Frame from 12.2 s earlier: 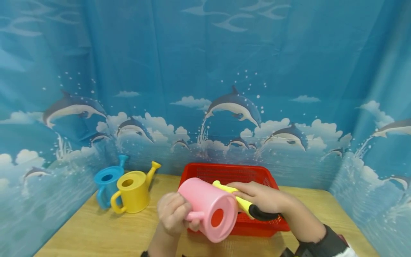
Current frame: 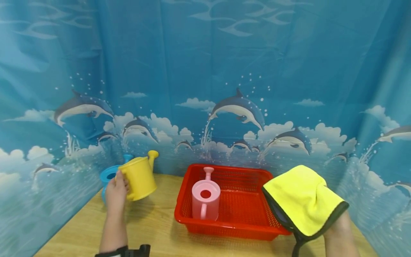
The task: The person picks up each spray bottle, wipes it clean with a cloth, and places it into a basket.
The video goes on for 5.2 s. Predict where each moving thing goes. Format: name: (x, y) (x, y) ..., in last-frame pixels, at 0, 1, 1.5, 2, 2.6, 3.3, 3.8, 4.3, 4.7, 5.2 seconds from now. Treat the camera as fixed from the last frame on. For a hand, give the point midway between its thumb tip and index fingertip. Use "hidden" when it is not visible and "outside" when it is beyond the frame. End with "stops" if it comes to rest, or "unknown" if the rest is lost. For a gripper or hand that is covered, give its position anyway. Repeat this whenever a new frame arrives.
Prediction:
yellow watering can: (139, 178) (182, 174) (216, 191) (230, 201) (229, 203) (225, 192) (223, 185) (217, 182) (219, 182) (211, 187)
yellow cloth with black trim: hidden hidden hidden hidden (252, 202) (250, 205) (246, 209) (239, 212) (236, 211) (236, 193)
left hand: (121, 176) (158, 172) (192, 184) (209, 192) (216, 197) (221, 205) (212, 199) (197, 188) (199, 189) (207, 195)

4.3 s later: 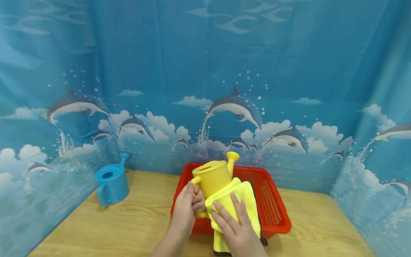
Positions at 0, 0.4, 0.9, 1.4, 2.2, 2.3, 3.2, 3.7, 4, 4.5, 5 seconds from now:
yellow watering can: (214, 181) (216, 181) (208, 186) (214, 179) (216, 186) (215, 186) (211, 191) (210, 188) (214, 189) (217, 197) (212, 193)
yellow cloth with black trim: (236, 211) (233, 209) (233, 191) (234, 200) (235, 215) (234, 213) (233, 201) (236, 215) (237, 210) (245, 192) (237, 199)
left hand: (194, 187) (195, 188) (203, 194) (201, 194) (195, 190) (195, 191) (192, 190) (184, 187) (188, 189) (195, 194) (187, 190)
right hand: (216, 220) (213, 217) (215, 194) (215, 203) (217, 225) (218, 220) (220, 204) (219, 227) (223, 219) (233, 187) (228, 195)

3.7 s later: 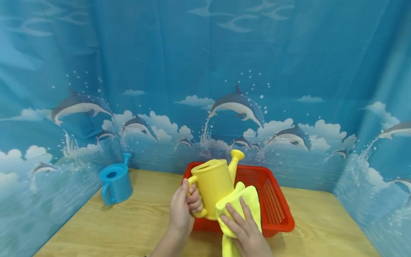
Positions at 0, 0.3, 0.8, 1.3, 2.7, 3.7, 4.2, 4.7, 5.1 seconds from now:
yellow watering can: (214, 187) (217, 188) (220, 196) (215, 192) (222, 197) (218, 192) (222, 195) (221, 194) (214, 187)
yellow cloth with black trim: (240, 213) (241, 209) (248, 191) (240, 198) (253, 188) (246, 212) (248, 190) (249, 193) (244, 207)
left hand: (187, 186) (192, 189) (198, 193) (190, 189) (192, 193) (184, 192) (189, 195) (187, 193) (181, 190)
right hand: (223, 225) (227, 218) (236, 186) (232, 194) (243, 181) (243, 200) (246, 185) (246, 186) (241, 197)

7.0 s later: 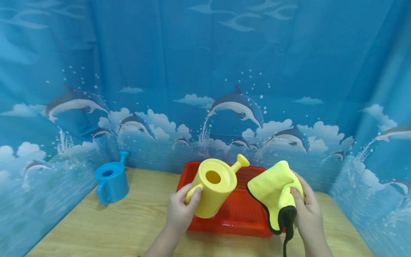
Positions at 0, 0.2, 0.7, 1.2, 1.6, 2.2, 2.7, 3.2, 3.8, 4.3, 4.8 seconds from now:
yellow watering can: (214, 187) (215, 187) (213, 186) (210, 189) (211, 191) (217, 194) (222, 199) (213, 199) (206, 194) (204, 206) (216, 214)
yellow cloth with black trim: (275, 194) (275, 194) (277, 194) (277, 194) (276, 194) (271, 195) (262, 193) (247, 209) (238, 203) (224, 195) (219, 194)
left hand: (198, 194) (201, 196) (204, 203) (207, 209) (210, 213) (216, 218) (225, 225) (226, 229) (221, 224) (222, 227) (224, 231)
right hand: (291, 178) (292, 178) (294, 178) (293, 177) (293, 178) (285, 180) (273, 185) (232, 207) (220, 212) (201, 203) (205, 209)

